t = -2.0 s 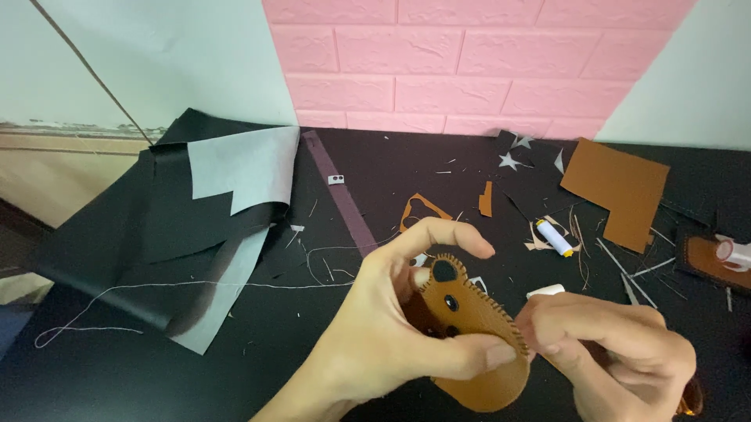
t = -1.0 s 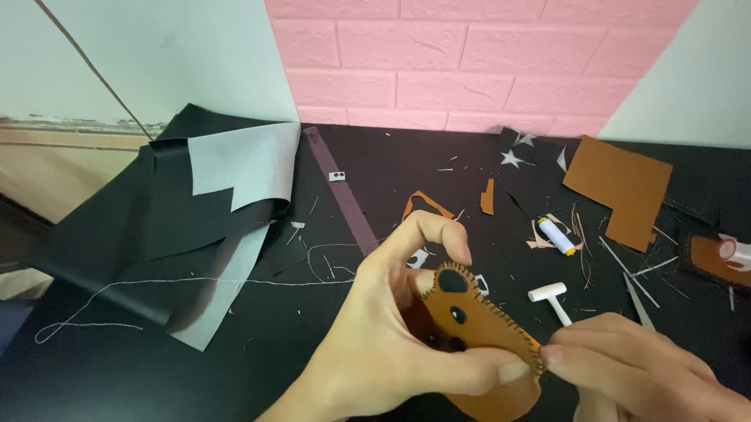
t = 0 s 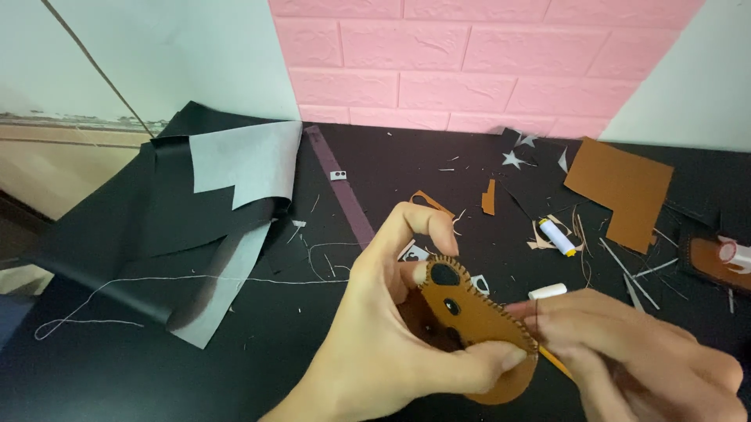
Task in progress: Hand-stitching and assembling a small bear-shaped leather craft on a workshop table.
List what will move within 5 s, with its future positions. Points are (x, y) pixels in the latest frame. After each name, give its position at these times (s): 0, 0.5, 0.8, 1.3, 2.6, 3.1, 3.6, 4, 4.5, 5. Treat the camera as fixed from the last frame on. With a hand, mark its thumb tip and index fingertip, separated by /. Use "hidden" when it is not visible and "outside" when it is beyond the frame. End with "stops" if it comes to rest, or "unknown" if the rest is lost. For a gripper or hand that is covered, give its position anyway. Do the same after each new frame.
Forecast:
brown leather bear head: (479, 329) (479, 324) (474, 317) (470, 310) (469, 288) (458, 270) (473, 281) (471, 276) (464, 267) (435, 259)
sewing needle with dark thread: hidden hidden (534, 327) (526, 326) hidden hidden (628, 251) (623, 245) (580, 226) (512, 198)
left hand: (515, 350)/(450, 262) (514, 344)/(452, 261) (513, 334)/(438, 253) (507, 325)/(446, 249) (504, 293)/(440, 235) (487, 266)/(426, 226) (506, 280)/(448, 232) (504, 278)/(460, 219) (494, 268)/(456, 215) (448, 244)/(448, 223)
right hand: (545, 312)/(528, 324) (626, 367)/(529, 331) (541, 311)/(534, 315) (547, 308)/(521, 320) (521, 307)/(508, 313) (541, 330)/(503, 333) (605, 265)/(618, 278) (604, 260)/(613, 263) (572, 246)/(575, 247) (512, 213)/(504, 211)

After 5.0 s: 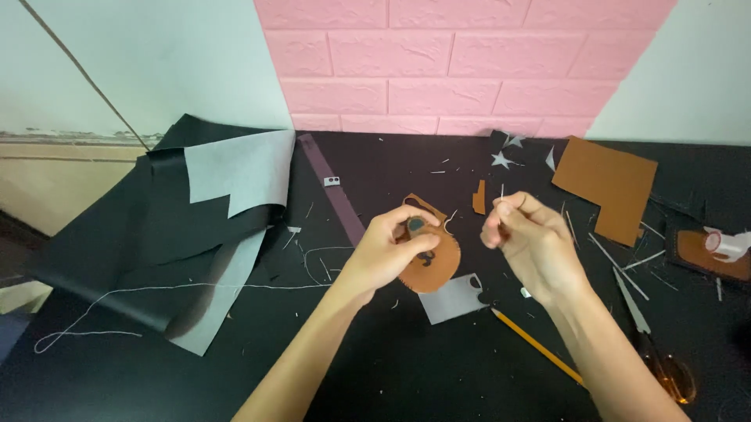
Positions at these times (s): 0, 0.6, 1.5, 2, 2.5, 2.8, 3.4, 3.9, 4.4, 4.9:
brown leather bear head: (429, 257) (421, 307) (429, 307) (450, 342) (448, 346) (448, 346) (448, 346) (450, 346) (447, 342) (446, 332)
sewing needle with dark thread: (502, 195) (468, 274) hidden hidden hidden hidden hidden hidden hidden hidden
small brown leather strip: (479, 198) (479, 198) (479, 198) (474, 184) (422, 203) hidden hidden hidden hidden hidden
brown leather offcut with cut-out hole: (420, 209) (420, 209) (420, 209) (420, 209) (414, 215) (427, 232) (464, 289) (501, 327) (461, 358) (458, 345)
left hand: (442, 242)/(441, 221) (427, 302)/(431, 261) (418, 335)/(422, 320) (458, 357)/(431, 344) (394, 220)/(400, 203) (419, 247)/(409, 213) (443, 296)/(456, 270) (458, 395)/(448, 346) (447, 352)/(437, 353) (442, 345)/(442, 340)
right hand: (503, 209)/(495, 208) (475, 284)/(471, 277) (585, 254)/(581, 243) (484, 200)/(475, 200) (438, 212)/(434, 211) (451, 248)/(447, 225) (476, 269)/(446, 261) (506, 322)/(498, 309) (474, 365)/(467, 353) (462, 353)/(460, 351)

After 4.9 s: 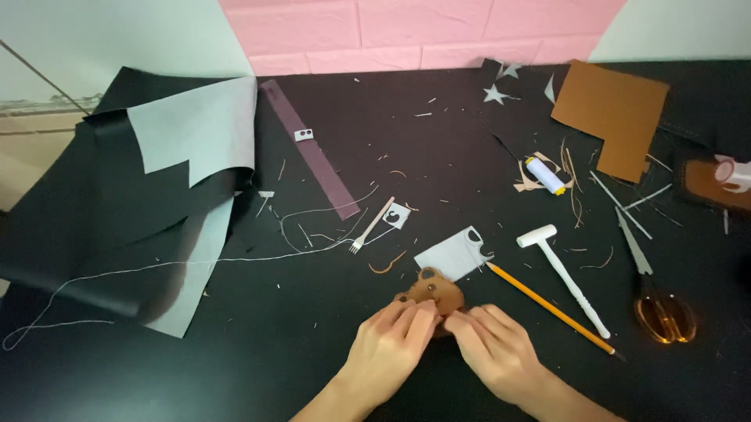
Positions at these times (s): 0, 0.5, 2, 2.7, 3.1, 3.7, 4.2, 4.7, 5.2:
small grey leather scrap with holes: (397, 216) (397, 216) (397, 216) (397, 216) (397, 216) (396, 216) (408, 212) (422, 213) (421, 277)
left hand: (429, 316)/(429, 312) (432, 315)/(427, 306) (427, 311)/(428, 312) (435, 316)/(434, 311) (416, 298)/(424, 304) (427, 318)/(433, 302) (442, 325)/(427, 283) (375, 268)/(376, 262) (414, 281)/(412, 282)
right hand: (450, 324)/(448, 323) (453, 329)/(441, 318) (439, 305)/(431, 276) (444, 293)/(430, 286) (447, 299)/(430, 288) (405, 211)/(405, 195) (407, 208)/(406, 208) (428, 218)/(424, 207) (425, 280)/(419, 264)

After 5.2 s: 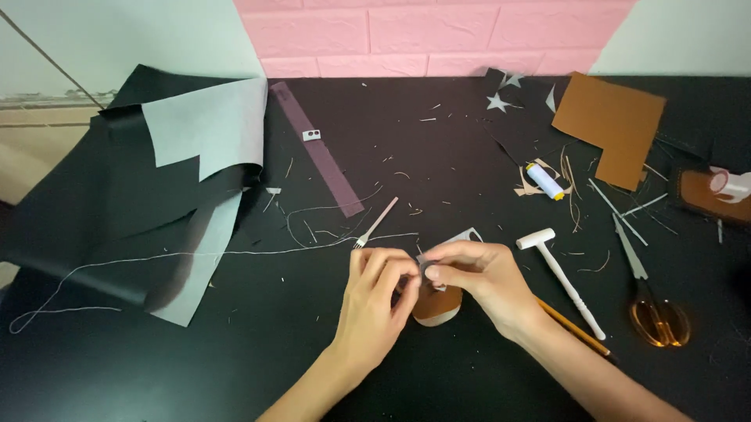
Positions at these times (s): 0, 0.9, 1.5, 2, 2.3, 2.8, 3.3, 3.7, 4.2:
brown leather bear head: (434, 295) (431, 277) (433, 290) stops
small grey leather scrap with holes: (425, 271) (426, 292) hidden hidden hidden hidden hidden hidden hidden
narrow black leather strip with grey back: (273, 190) (273, 190) (273, 190) (273, 190) (273, 190) (269, 188) (267, 188) (281, 206) (278, 207)
black leather offcut: (253, 223) (253, 223) (253, 223) (253, 223) (264, 227) (279, 249) stops
left hand: (418, 274)/(416, 275) (421, 292)/(421, 287) (426, 300)/(428, 299) (437, 307)/(431, 290) (295, 251)/(266, 235) (269, 196)/(261, 191) (259, 198)/(260, 192) (276, 212)/(272, 213) (270, 207)/(268, 213)
right hand: (428, 274)/(423, 258) (441, 305)/(432, 297) (441, 296)/(429, 262) (446, 307)/(428, 267) (465, 308)/(450, 259) (471, 301)/(458, 255) (471, 300)/(459, 262) (468, 305)/(453, 268) (476, 303)/(462, 268)

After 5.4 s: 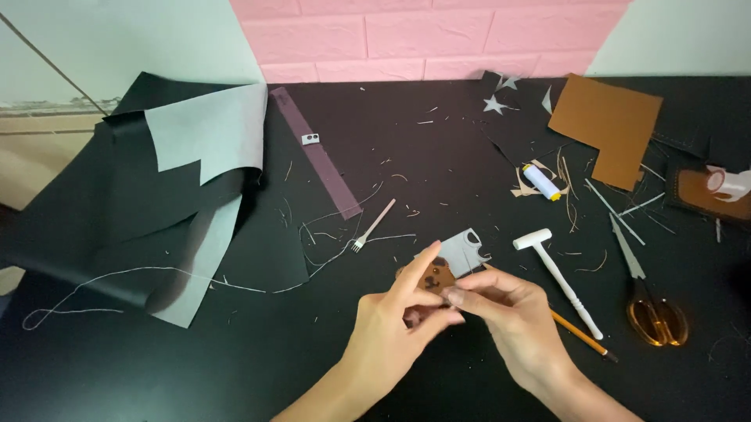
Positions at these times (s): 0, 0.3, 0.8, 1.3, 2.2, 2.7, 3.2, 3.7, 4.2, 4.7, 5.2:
brown leather bear head: (432, 286) (431, 287) (435, 293) (430, 283) (441, 287) (436, 291) (432, 287) (430, 295) (433, 303) (437, 311) (433, 301)
narrow black leather strip with grey back: (447, 302) (438, 306) (437, 331) (454, 310) (450, 310) (455, 299) (442, 284) hidden hidden hidden hidden
left hand: (459, 318)/(438, 245) (430, 312)/(429, 291) (418, 301)/(429, 297) (439, 318)/(436, 306) (437, 283)/(444, 287) (457, 309)/(460, 275) (443, 292)/(448, 275) (441, 295)/(447, 277) (445, 307)/(449, 282) (444, 316)/(449, 290) (441, 299)/(448, 280)
right hand: (452, 297)/(453, 288) (458, 301)/(454, 295) (444, 320)/(440, 314) (451, 303)/(443, 287) (460, 287)/(455, 277) (453, 288)/(460, 274) (446, 287)/(460, 270) (426, 339)/(423, 293) (454, 325)/(431, 318) (445, 324)/(455, 322) (459, 313)/(432, 296)

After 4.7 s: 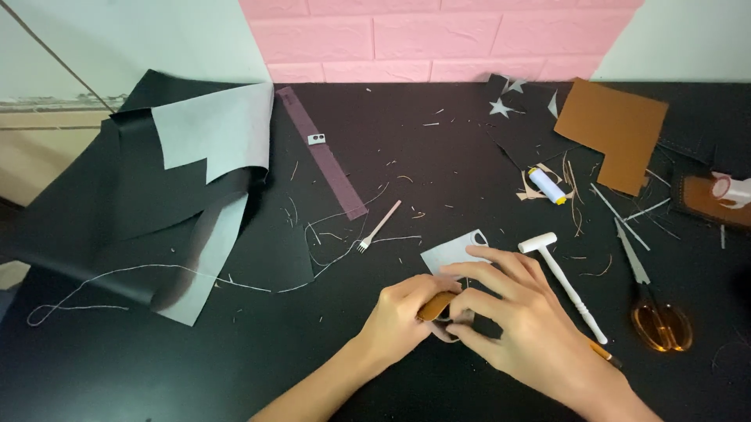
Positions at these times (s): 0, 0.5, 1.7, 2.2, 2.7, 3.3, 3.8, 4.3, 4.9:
brown leather bear head: (442, 314) (439, 305) (442, 314) (442, 318) (436, 316) (437, 307) (434, 300) stops
white thread spool with yellow ends: (547, 185) (547, 185) (547, 185) (547, 185) (547, 185) (547, 185) (547, 185) (546, 187) (501, 229)
left hand: (449, 319)/(455, 294) (446, 303)/(453, 284) (448, 304)/(456, 292) (453, 310)/(460, 299) (443, 311)/(453, 304) (445, 301)/(454, 285) stops
right hand: (451, 328)/(461, 326) (465, 317)/(438, 300) (452, 356)/(455, 341) (450, 346)/(438, 344) (435, 324)/(455, 326) (455, 336)/(449, 329) (511, 282)/(496, 273) (552, 178)/(569, 162) (551, 183)/(546, 183)

